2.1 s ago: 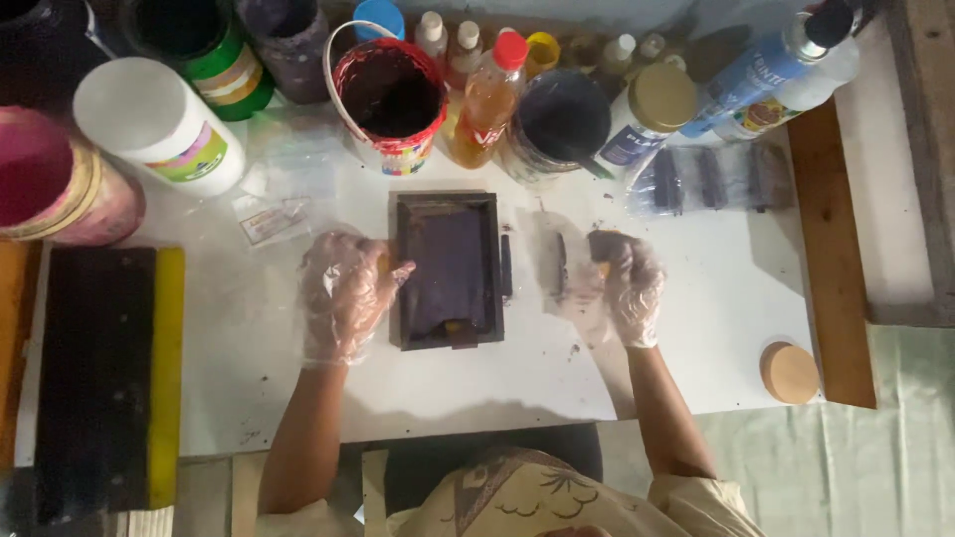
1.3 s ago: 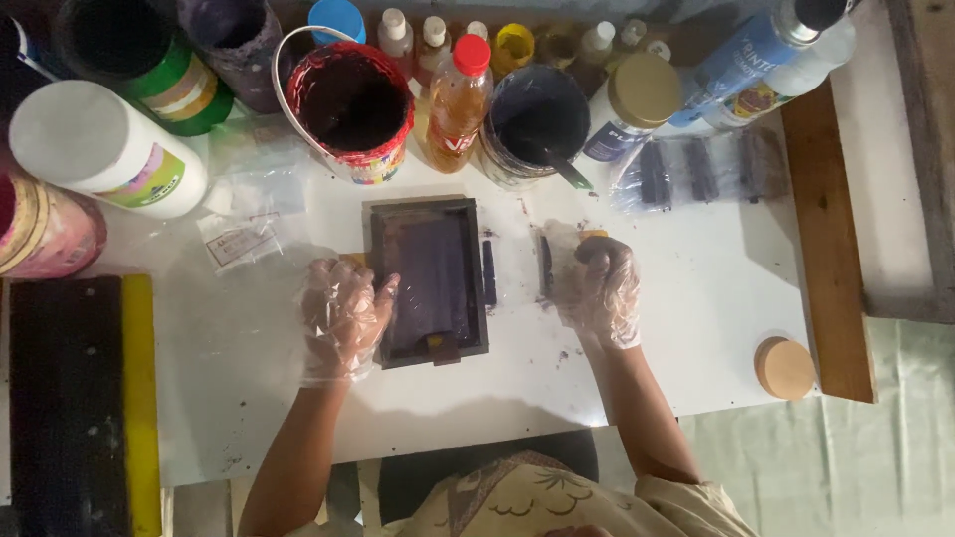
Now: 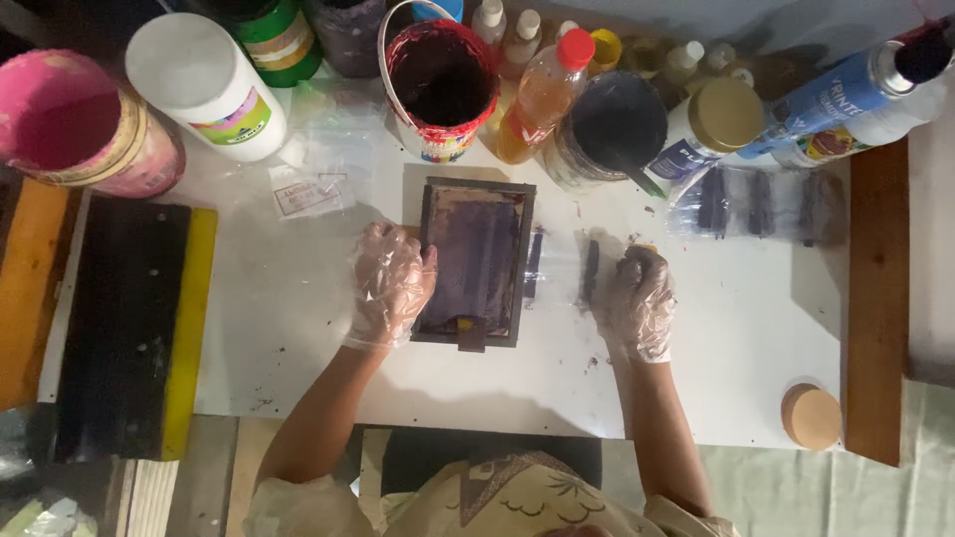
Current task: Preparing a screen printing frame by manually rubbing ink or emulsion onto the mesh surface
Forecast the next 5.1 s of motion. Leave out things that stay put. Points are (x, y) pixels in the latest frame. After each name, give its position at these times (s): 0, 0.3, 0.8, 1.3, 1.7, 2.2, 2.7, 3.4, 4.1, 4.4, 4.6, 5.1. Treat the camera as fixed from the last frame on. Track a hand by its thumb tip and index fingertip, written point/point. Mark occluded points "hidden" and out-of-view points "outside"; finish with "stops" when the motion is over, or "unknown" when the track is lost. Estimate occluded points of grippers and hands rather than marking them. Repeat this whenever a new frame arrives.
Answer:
small ink-stained screen printing frame: (473, 263) (471, 261) (441, 252) (416, 246) (424, 253) (411, 274) (257, 342) (179, 353) (206, 335) (197, 338) stops
left hand: (434, 245)/(413, 254) (431, 243)/(408, 253) (401, 238)/(380, 246) (375, 227)/(356, 225) (386, 237)/(363, 238) (369, 254)/(337, 263) (201, 340)/(153, 350) (104, 345)/(70, 364) (137, 332)/(95, 365) (161, 295)/(123, 295) (358, 273)/(350, 252) (466, 216)/(469, 203)
right hand: (613, 261)/(623, 247) (622, 266)/(626, 257) (603, 272)/(628, 263) (660, 269)/(671, 271) (669, 259)/(674, 269) (485, 319)/(480, 294) (315, 388)/(312, 373) (196, 411)/(234, 404) (225, 407)/(247, 401) (362, 355)/(355, 340) (538, 301)/(527, 285) (707, 234)/(702, 231)

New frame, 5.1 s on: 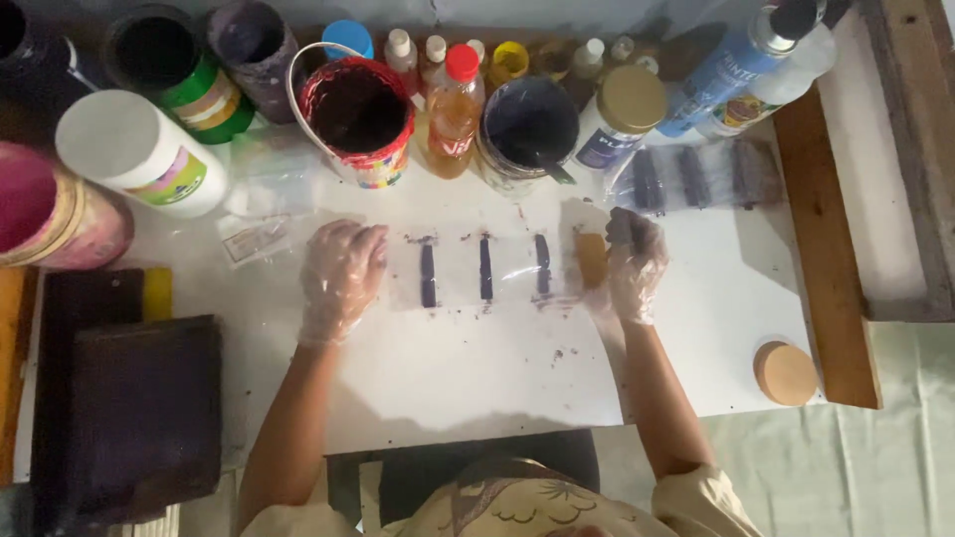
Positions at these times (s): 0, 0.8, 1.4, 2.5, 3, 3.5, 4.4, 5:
clear plastic sheet with three dark stripes: (485, 268) (480, 269) (481, 268) (537, 241) (676, 211) (692, 164) (690, 169) (689, 173)
left hand: (386, 247)/(386, 234) (388, 265)/(377, 240) (396, 268)/(388, 261) (438, 260)/(437, 248) (580, 215)/(578, 208) (597, 174)/(608, 145) (618, 167)/(618, 159) (572, 231)/(573, 221)
right hand: (621, 218)/(618, 217) (566, 241)/(580, 227) (571, 244)/(588, 226) (659, 234)/(657, 231) (815, 200)/(814, 186) (843, 128)/(841, 128) (791, 136)/(787, 139) (804, 140)/(828, 122)

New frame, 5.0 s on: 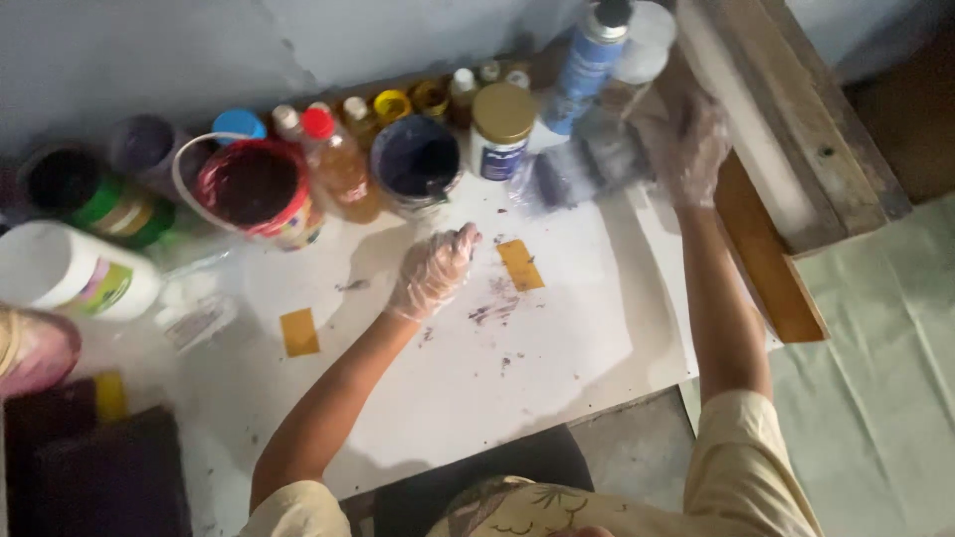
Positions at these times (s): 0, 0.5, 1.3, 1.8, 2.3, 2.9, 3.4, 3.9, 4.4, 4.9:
tub of dark purple ink: (416, 164) (416, 164) (413, 193) (426, 210) (419, 208) (414, 202) (407, 192) (415, 198) stops
green-handled stirring spatula: (434, 191) (434, 191) (431, 211) (453, 212) (465, 232) (462, 227) (447, 213) (462, 218) stops
red-capped bottle of amber liquid: (340, 167) (340, 167) (340, 167) (340, 167) (340, 167) (340, 167) (340, 167) (328, 164) (343, 177) (323, 231)
left hand: (475, 238)/(470, 229) (379, 240)/(375, 238) (395, 228)/(381, 216) (405, 242)/(397, 227) (393, 238)/(390, 226) (387, 235)/(384, 224) (397, 216)/(389, 212) (366, 182)/(283, 160) (367, 171)/(296, 150) (342, 209)/(330, 168)
right hand: (668, 112)/(684, 93) (439, 219)/(450, 184) (436, 220)/(433, 207) (446, 224)/(443, 217) (463, 213)/(450, 221) (453, 218)/(453, 222) (441, 220)/(444, 221) (458, 219)/(459, 220) (456, 217)/(457, 213) (464, 218)/(462, 213)

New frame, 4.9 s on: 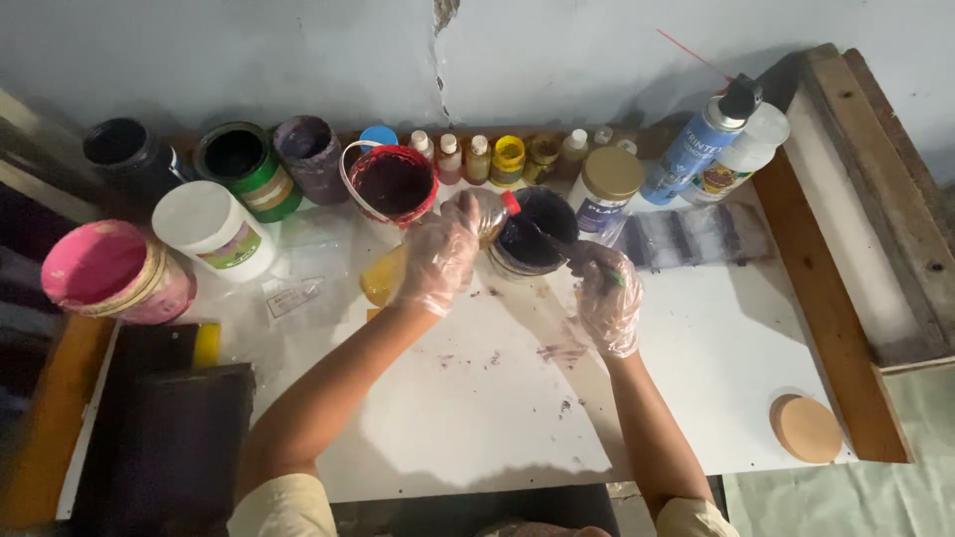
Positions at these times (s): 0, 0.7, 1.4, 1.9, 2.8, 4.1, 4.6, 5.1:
tub of dark purple ink: (534, 231) (534, 231) (534, 231) (534, 231) (534, 231) (535, 236) (534, 242) (529, 252)
green-handled stirring spatula: (580, 258) (576, 257) (572, 255) (573, 257) (577, 256) (551, 268) (553, 267) (569, 271)
red-capped bottle of amber liquid: (440, 243) (427, 217) (424, 220) (430, 252) (466, 192) (462, 203) stops
left hand: (463, 228)/(466, 191) (489, 220)/(487, 203) (494, 218)/(485, 202) (476, 218)/(465, 202) (494, 200)/(443, 147) (483, 248)/(494, 254) (500, 275)/(499, 269) (462, 254)/(480, 260)
right hand: (588, 256)/(583, 252) (588, 257)/(582, 251) (589, 258)/(584, 253) (589, 258)/(585, 255) (590, 257)/(585, 253) (550, 273)/(547, 268) (560, 268)/(554, 264) (562, 268)/(557, 260)

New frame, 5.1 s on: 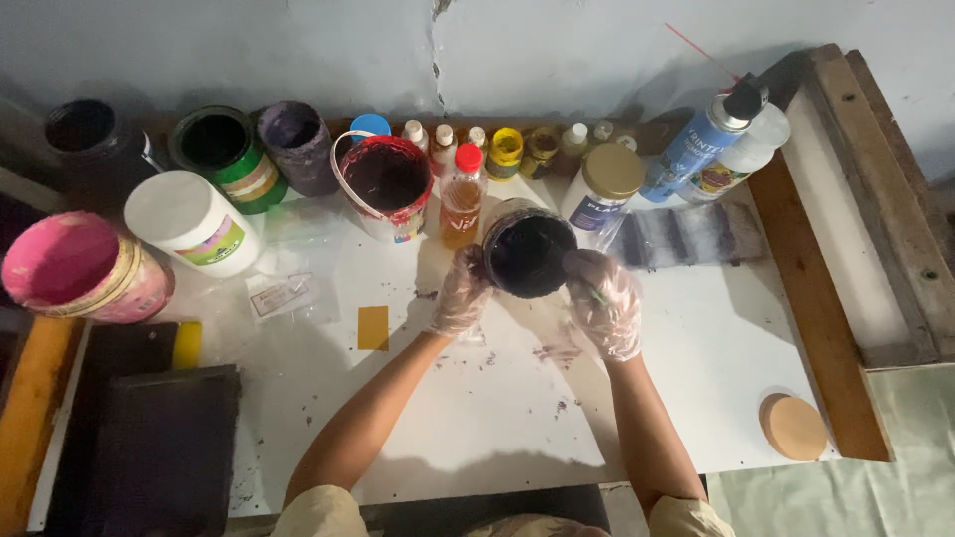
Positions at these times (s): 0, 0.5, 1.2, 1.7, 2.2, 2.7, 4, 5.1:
green-handled stirring spatula: (577, 276) (583, 275) (555, 296) (546, 299) (532, 303) (549, 301) (596, 268) (559, 295)
left hand: (461, 252)/(480, 259) (465, 242)/(471, 260) (495, 268)/(488, 256) (478, 246)/(474, 262) (490, 261)/(477, 255) (495, 277)/(488, 256) (465, 238)/(477, 253) (462, 237)/(475, 256)
right hand: (570, 273)/(565, 264) (581, 272)/(578, 264) (534, 293)/(538, 283) (529, 304)/(530, 284) (520, 303)/(520, 294) (522, 320)/(519, 303) (607, 246)/(591, 245) (550, 284)/(544, 287)

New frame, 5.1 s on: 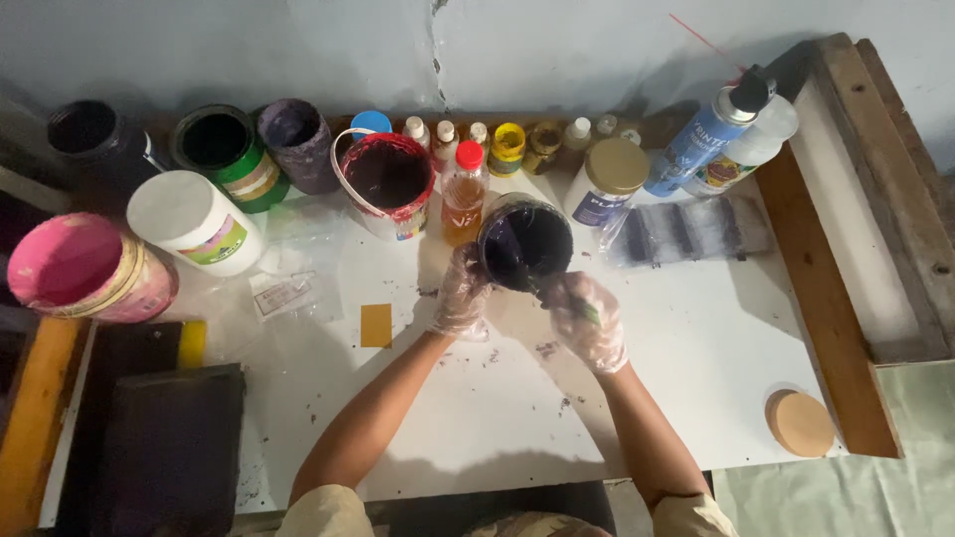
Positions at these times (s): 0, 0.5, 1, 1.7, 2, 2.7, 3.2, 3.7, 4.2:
green-handled stirring spatula: (564, 294) (569, 282) (581, 279) (576, 292) (549, 297) (590, 271) (583, 280) (581, 280) (576, 272)
left hand: (465, 235)/(478, 254) (470, 232)/(481, 250) (496, 261)/(487, 249) (494, 266)/(482, 252) (500, 271)/(485, 249) (471, 247)/(478, 253) (473, 248)/(478, 256) (495, 269)/(487, 263) (471, 249)/(486, 257)
right hand: (554, 282)/(548, 286) (559, 276)/(563, 275) (573, 268)/(571, 264) (548, 277)/(556, 273) (535, 292)/(540, 282) (596, 251)/(590, 250) (577, 265)/(570, 276) (568, 265)/(568, 272) (561, 266)/(560, 264)

